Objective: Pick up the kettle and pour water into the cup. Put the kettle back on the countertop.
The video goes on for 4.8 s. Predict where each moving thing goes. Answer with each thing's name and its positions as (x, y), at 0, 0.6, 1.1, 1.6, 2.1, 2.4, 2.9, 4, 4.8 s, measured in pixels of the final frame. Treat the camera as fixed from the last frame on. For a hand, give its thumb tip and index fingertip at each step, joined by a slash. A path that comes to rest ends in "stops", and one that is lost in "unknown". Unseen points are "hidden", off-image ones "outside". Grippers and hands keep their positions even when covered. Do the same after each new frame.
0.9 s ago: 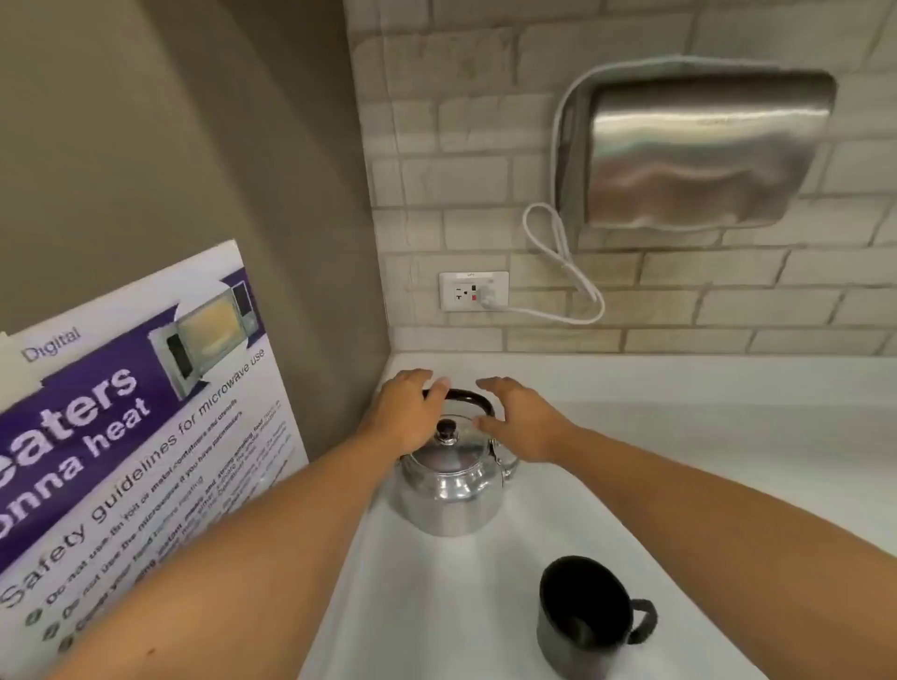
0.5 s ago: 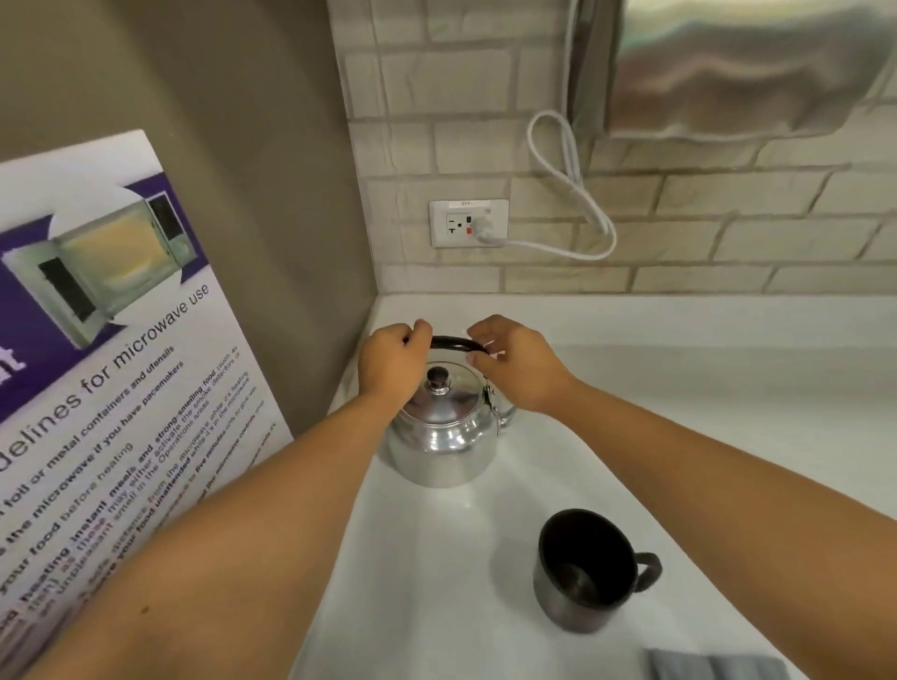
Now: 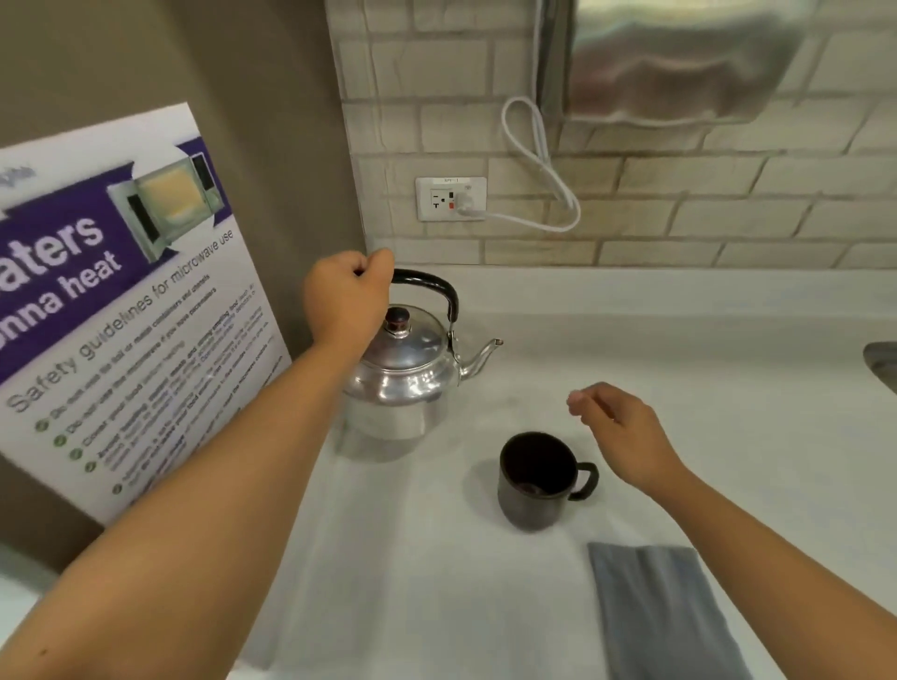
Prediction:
silver kettle with black handle: (399, 376) (396, 471) (413, 430) (398, 415) (396, 405) (400, 417) (401, 455) (419, 381) (411, 376)
left hand: (379, 259)/(371, 295) (414, 308)/(394, 345) (455, 300)/(433, 329) (464, 279)/(439, 305) (474, 273)/(445, 301) (460, 280)/(434, 307) (426, 301)/(407, 336) (402, 291)/(397, 313) (376, 296)/(389, 290)
right hand: (574, 390)/(567, 409) (576, 431)/(580, 474) (575, 431)/(583, 473) (576, 431)/(584, 472) (576, 432)/(580, 475) (578, 432)/(583, 475) (578, 433)/(585, 478) (436, 313)/(434, 303) (448, 304)/(441, 298)

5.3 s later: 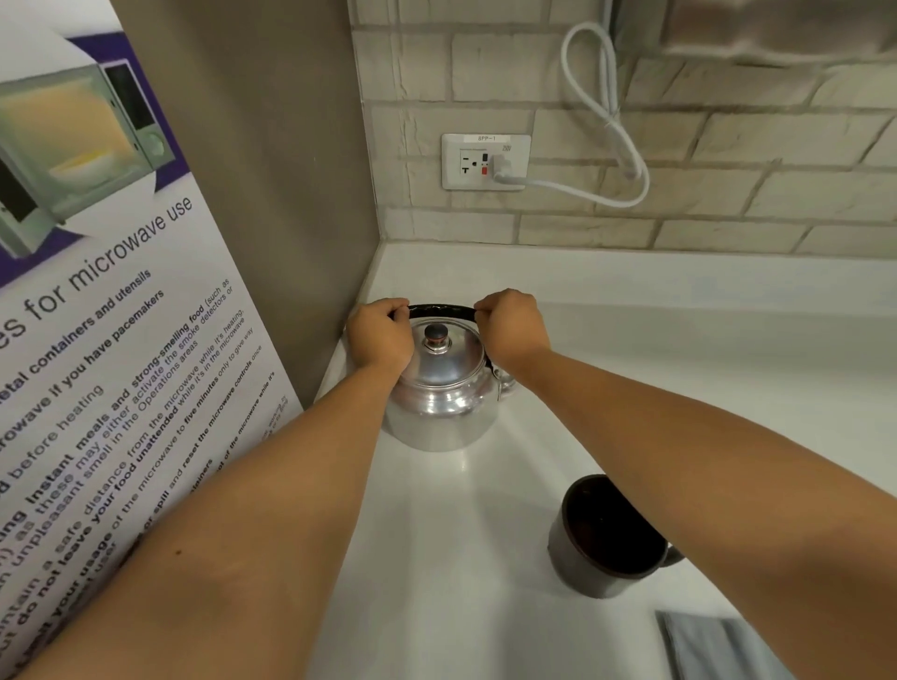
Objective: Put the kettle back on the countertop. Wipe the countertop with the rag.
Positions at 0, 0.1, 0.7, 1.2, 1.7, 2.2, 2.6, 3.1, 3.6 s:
gray rag: (722, 651) (722, 651) (722, 651) (705, 651) (666, 515) (715, 509) (725, 661) (466, 495) (616, 673)
left hand: (397, 308)/(403, 301) (397, 307)/(402, 301) (420, 308)/(404, 279) (513, 637)/(480, 555) (514, 635)/(480, 553) (515, 637)/(481, 555) (494, 622)/(479, 556) (405, 601)/(407, 543) (417, 607)/(405, 545)
right hand: (497, 320)/(487, 339) (498, 322)/(493, 336) (575, 326)/(562, 298) outside/(723, 648) (681, 575)/(643, 504) (722, 557)/(722, 493) outside/(734, 654) (432, 529)/(444, 472) outside/(576, 675)

